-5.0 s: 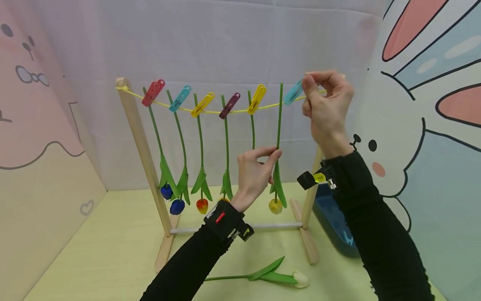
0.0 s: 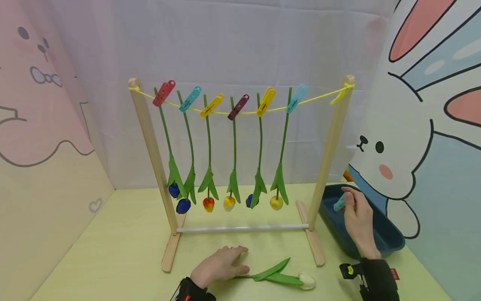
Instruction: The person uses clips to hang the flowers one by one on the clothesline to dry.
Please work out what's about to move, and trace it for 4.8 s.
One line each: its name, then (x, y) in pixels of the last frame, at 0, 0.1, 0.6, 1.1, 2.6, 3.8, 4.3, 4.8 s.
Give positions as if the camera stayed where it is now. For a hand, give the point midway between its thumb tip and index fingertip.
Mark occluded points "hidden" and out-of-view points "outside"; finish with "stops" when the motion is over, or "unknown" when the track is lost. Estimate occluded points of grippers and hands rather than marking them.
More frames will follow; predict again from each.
white tulip: (265, 276) (265, 276) (265, 276) (264, 276) (267, 229) (252, 239) (248, 239) (249, 236)
light blue clip: (340, 203) (337, 206) (329, 206) (328, 197) (334, 200) (336, 201) stops
left hand: (248, 261) (248, 264) (239, 282) (235, 280) (239, 234) (232, 219) (239, 217) (241, 218)
right hand: (343, 191) (338, 192) (330, 196) (332, 188) (336, 190) (337, 189) (337, 189) (342, 188)

